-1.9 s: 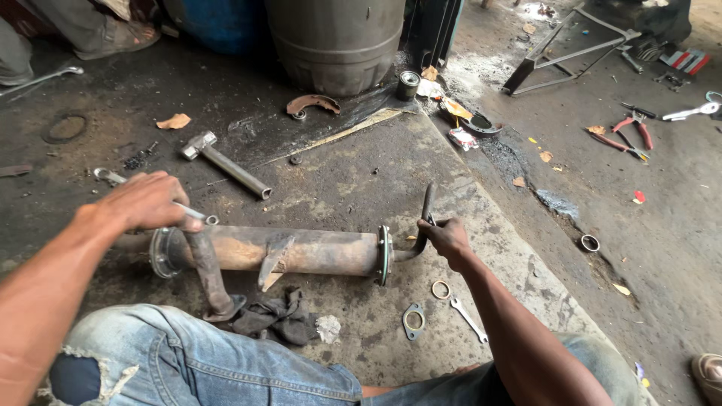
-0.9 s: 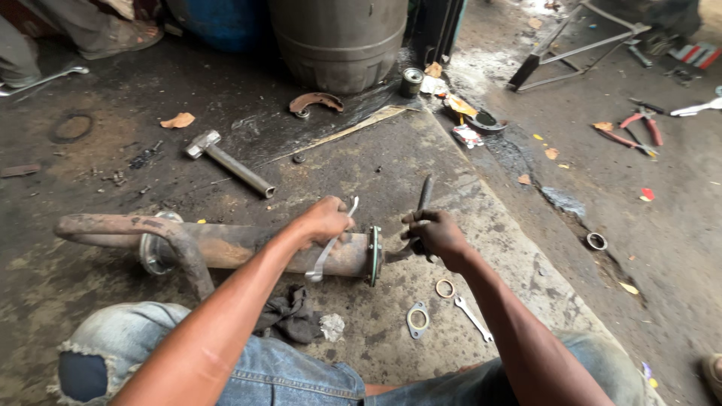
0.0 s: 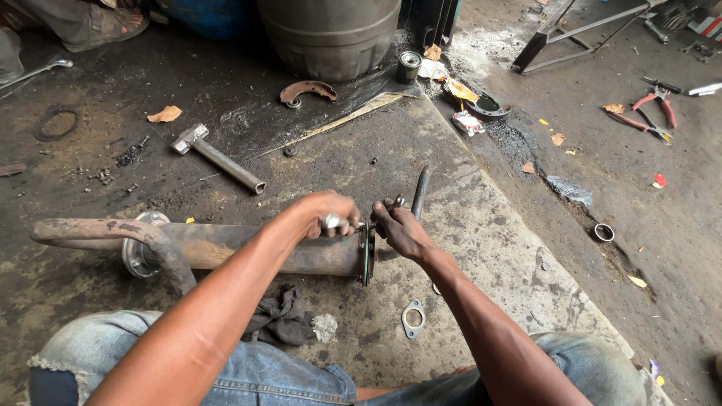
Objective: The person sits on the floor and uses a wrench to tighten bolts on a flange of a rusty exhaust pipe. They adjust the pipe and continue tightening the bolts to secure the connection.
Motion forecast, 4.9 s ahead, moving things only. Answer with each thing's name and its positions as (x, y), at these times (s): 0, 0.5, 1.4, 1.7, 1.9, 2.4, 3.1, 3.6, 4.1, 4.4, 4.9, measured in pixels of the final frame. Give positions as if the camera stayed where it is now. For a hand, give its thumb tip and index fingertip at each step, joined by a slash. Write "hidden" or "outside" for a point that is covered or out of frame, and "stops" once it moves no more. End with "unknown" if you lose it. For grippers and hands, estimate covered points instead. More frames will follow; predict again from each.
long silver ring wrench: (338, 223) (368, 233) (359, 242) (361, 256) (358, 257) (362, 255) (361, 260) (363, 258) (364, 257) (365, 260) (371, 261)
small silver combination wrench: (389, 210) (384, 209) (382, 211) (381, 200) (397, 189) (390, 204) (392, 203) (403, 202) (394, 207) (393, 216) (390, 212)
left hand: (353, 220)/(355, 226) (363, 224)/(369, 229) (360, 225)/(359, 229) (359, 233)/(360, 236) (359, 233)/(360, 235) (360, 232)/(361, 238) (362, 237)/(362, 244) (363, 236)/(364, 243) stops
right hand: (378, 203)/(378, 227) (369, 209)/(370, 224) (372, 216)/(374, 221) (373, 200)/(373, 218) (390, 203)/(385, 203) (369, 226)/(387, 213) (370, 231)/(390, 210) (377, 227)/(396, 204) (386, 203)/(386, 212) (383, 214)/(387, 222) (383, 205)/(378, 215)

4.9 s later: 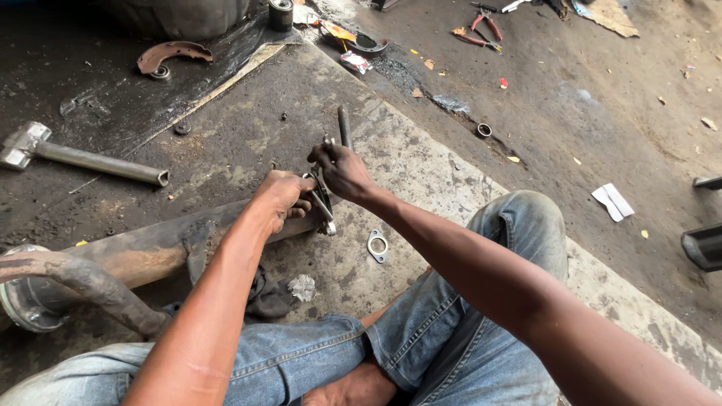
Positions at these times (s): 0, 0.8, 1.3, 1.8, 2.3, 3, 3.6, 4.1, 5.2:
long silver ring wrench: (322, 205) (320, 210) (314, 210) (314, 211) (312, 217) (309, 218) (312, 218) (308, 230) (306, 228)
small silver combination wrench: (324, 156) (325, 158) (321, 159) (319, 165) (312, 158) (300, 154) (314, 153) (305, 152) (306, 155)
left hand: (312, 183)/(312, 189) (308, 185)/(310, 192) (301, 185)/(303, 182) (301, 183)/(304, 182) (299, 192)/(297, 186) (299, 195)/(296, 185) (295, 185)/(299, 189) (293, 186)/(291, 195) (304, 190)/(290, 197)
right hand: (315, 150)/(311, 164) (313, 152)/(311, 163) (314, 156)/(310, 165) (313, 167)/(309, 170) (306, 167)/(309, 175) (290, 157)/(299, 175) (307, 165)/(303, 162) (299, 148)/(307, 166) (303, 147)/(303, 167)

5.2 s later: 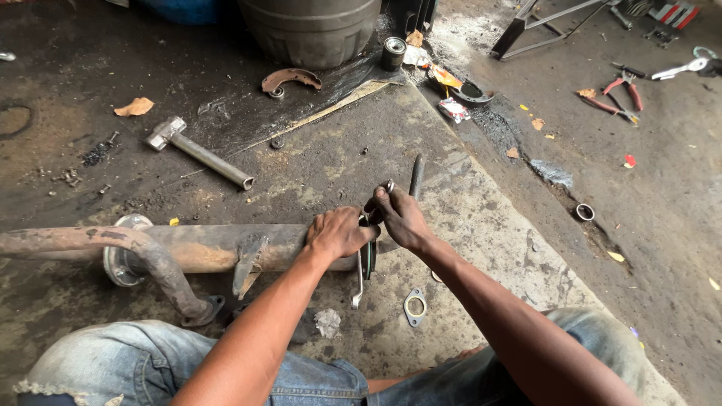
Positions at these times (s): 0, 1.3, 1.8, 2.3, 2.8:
small silver combination wrench: (380, 198) (378, 202) (381, 189) (395, 185) (388, 200)
right hand: (380, 191)/(374, 208) (375, 192)/(378, 211) (372, 180)/(370, 190) (385, 175)/(378, 185) (381, 192)/(378, 203)

